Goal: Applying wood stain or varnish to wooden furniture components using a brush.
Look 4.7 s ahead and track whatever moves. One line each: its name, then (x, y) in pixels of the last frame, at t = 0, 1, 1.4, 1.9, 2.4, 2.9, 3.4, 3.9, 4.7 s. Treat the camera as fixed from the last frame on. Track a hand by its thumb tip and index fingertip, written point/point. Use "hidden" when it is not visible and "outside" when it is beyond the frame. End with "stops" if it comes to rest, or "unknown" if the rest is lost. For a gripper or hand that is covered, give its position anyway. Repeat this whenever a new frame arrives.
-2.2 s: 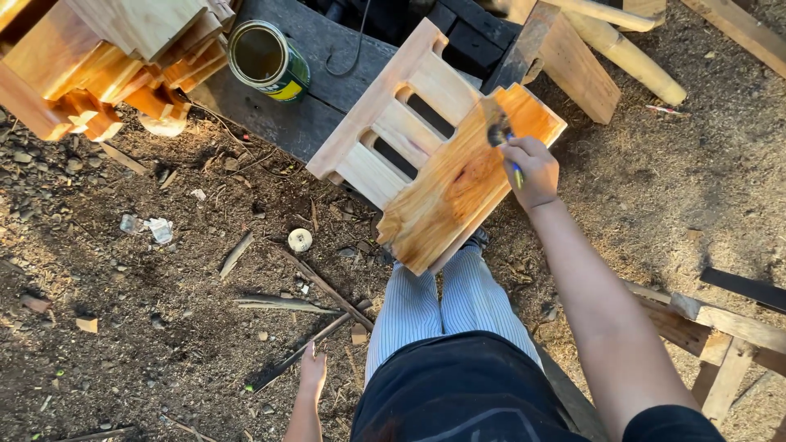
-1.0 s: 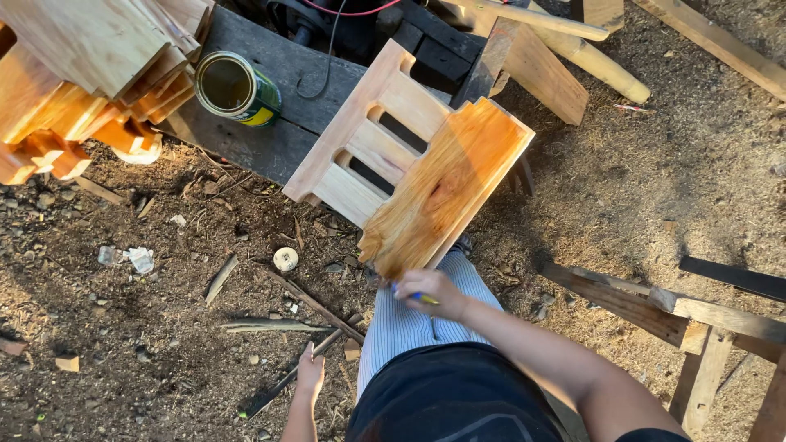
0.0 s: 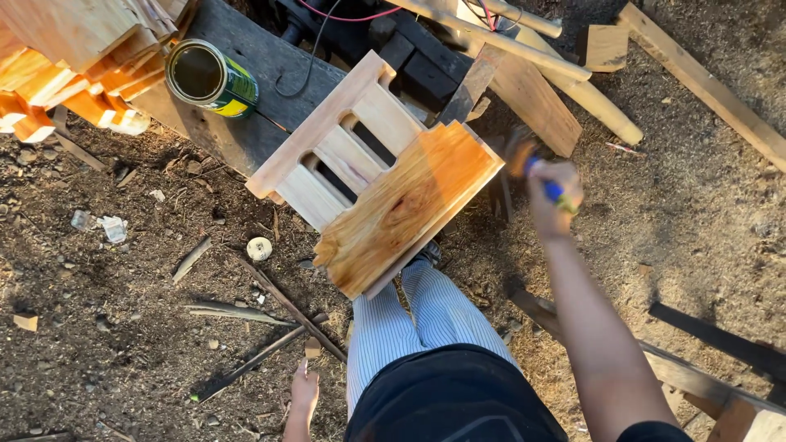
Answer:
blue-handled paintbrush: (536, 172) (436, 225) (430, 189) (467, 133) (431, 159) (381, 215) (327, 267) (305, 246) (228, 76)
left hand: (314, 370)/(303, 352) (346, 356)/(335, 340) (332, 345)/(325, 330) (282, 351)/(278, 335) (269, 341)/(265, 326) (268, 342)/(265, 329) (267, 345)/(264, 331) (266, 317)/(265, 303) (285, 391)/(282, 381)
right hand: (529, 173)/(533, 174) (446, 224)/(445, 224) (433, 192)/(433, 192) (468, 127)/(470, 123) (429, 161)/(431, 163) (384, 214)/(384, 209) (324, 277)/(325, 274) (303, 247)/(305, 247) (226, 84)/(225, 72)

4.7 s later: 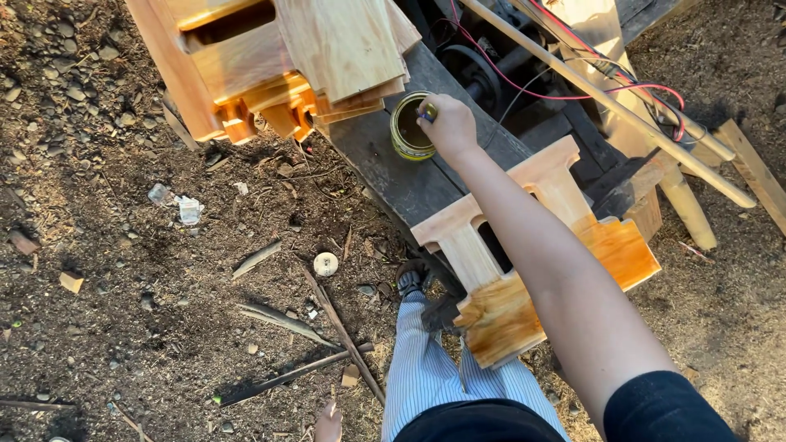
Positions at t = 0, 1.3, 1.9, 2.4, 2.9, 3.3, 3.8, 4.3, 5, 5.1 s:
blue-handled paintbrush: (424, 115) (411, 109) (443, 121) (448, 133) (487, 132) (501, 220) (459, 232) (450, 227) (519, 193) (515, 201)
left hand: (341, 406)/(333, 392) (350, 380)/(345, 368) (369, 193)/(384, 182) (355, 169)/(392, 153) (410, 224)/(409, 217) (393, 241)/(405, 239) (349, 279)/(362, 278) (337, 331)/(344, 332) (329, 342)/(335, 345) (331, 341)/(337, 344)
right hand: (417, 122)/(424, 111) (415, 112)/(415, 95) (442, 116)/(452, 113) (459, 129)/(470, 123) (512, 135)/(512, 135) (530, 204)/(527, 202) (469, 218)/(471, 213) (458, 217)/(465, 212) (512, 205)/(512, 203) (509, 210)/(510, 206)

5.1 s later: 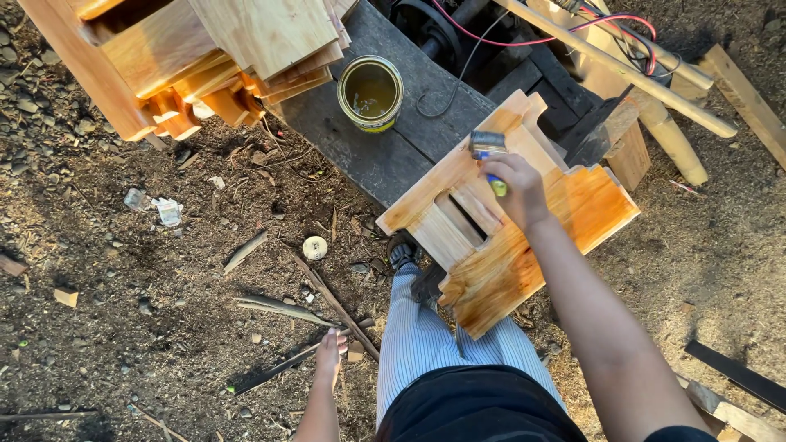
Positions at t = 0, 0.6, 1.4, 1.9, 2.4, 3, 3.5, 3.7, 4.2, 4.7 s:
blue-handled paintbrush: (490, 160) (523, 127) (402, 241) (410, 219) (410, 214) (436, 204) (575, 94) (545, 109) (574, 197) (528, 132)
left hand: (331, 327)/(339, 329) (333, 330)/(339, 332) (332, 328)/(340, 328) (333, 331)/(342, 333) (332, 333)/(340, 334) (336, 329)/(344, 332) (329, 338)/(336, 341) (332, 335)/(338, 336) (343, 336)/(349, 337) (380, 369)/(386, 370)
right hand: (486, 170)/(486, 165) (514, 144)/(515, 137) (402, 247)/(403, 248) (416, 211)/(419, 210) (416, 203)/(419, 200) (447, 191)/(452, 187) (576, 87)/(587, 85) (549, 110)/(560, 102) (580, 201)/(577, 190) (537, 134)/(535, 129)

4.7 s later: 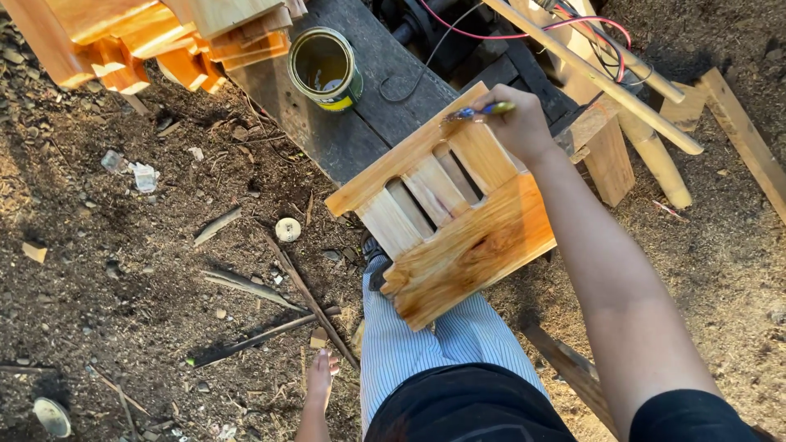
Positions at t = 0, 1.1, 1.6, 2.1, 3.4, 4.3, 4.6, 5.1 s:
blue-handled paintbrush: (470, 114) (423, 144) (432, 197) (411, 191) (397, 241) (391, 270) (355, 245) (354, 240)
left hand: (323, 348)/(331, 350) (347, 352)/(355, 351) (343, 349)/(355, 349) (340, 355)/(349, 351) (301, 349)/(313, 349) (281, 342)/(292, 342) (281, 340)/(293, 338) (278, 338)/(289, 337)
right hand: (479, 118)/(477, 111) (428, 152)/(432, 144) (433, 196)/(433, 189) (416, 201)/(415, 195) (401, 239)/(398, 231) (392, 277)/(394, 268) (359, 247)/(362, 241) (355, 248)/(361, 239)

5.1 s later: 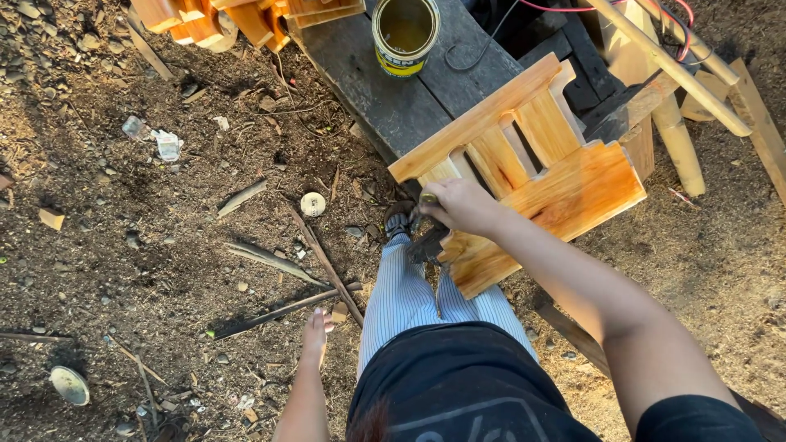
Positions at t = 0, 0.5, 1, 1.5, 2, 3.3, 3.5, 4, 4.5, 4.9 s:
blue-handled paintbrush: (422, 206) (449, 173) (477, 232) (454, 215) (489, 129) (683, 135) (682, 196) (641, 220) (637, 211) (682, 219)
slotted wooden panel: (516, 176) (516, 176) (516, 176) (516, 176) (516, 176) (516, 176) (516, 176) (533, 176) (545, 185) (577, 201)
left hand: (317, 311)/(325, 311) (312, 309)/(319, 309) (310, 304)/(318, 304) (309, 304)/(316, 304) (305, 304)/(311, 304) (366, 304)/(371, 301) (401, 286)/(403, 282) (449, 278)/(447, 274) (459, 285)/(463, 282) (469, 303)/(468, 296)
right hand: (423, 214)/(429, 205) (448, 182)/(453, 173) (484, 232)/(482, 226) (454, 212)/(457, 205) (493, 129)/(498, 124) (740, 102)/(731, 112) (694, 162)/(685, 167) (633, 189)/(631, 196) (642, 182)/(632, 166) (686, 185)/(671, 177)

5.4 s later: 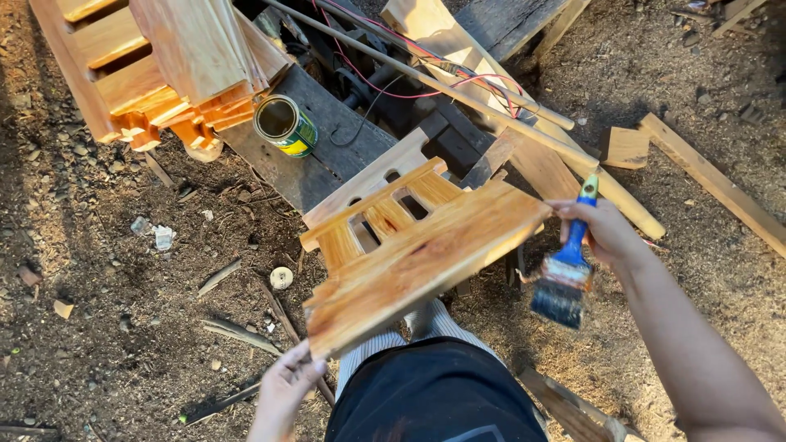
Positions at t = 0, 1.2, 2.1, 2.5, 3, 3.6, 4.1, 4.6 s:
blue-handled paintbrush: (571, 255) (451, 153) (439, 160) (452, 151) (460, 166) (380, 199) stops
slotted wooden panel: (411, 246) (338, 187) (332, 187) (333, 185) (339, 177) (334, 172) (329, 175) (328, 174)
left hand: (323, 362)/(318, 340) (198, 245)/(196, 251) (193, 243)/(190, 250) (192, 240)/(190, 248) (201, 226)/(194, 231) (199, 228)/(173, 225) (194, 231)/(172, 220) (196, 233)/(178, 214)
right hand: (562, 212)/(551, 209) (455, 145)/(459, 141) (445, 158)/(447, 153) (445, 159)/(446, 154) (460, 171)/(461, 167) (383, 218)/(382, 210) (381, 209)/(381, 200) (384, 208)/(385, 201)

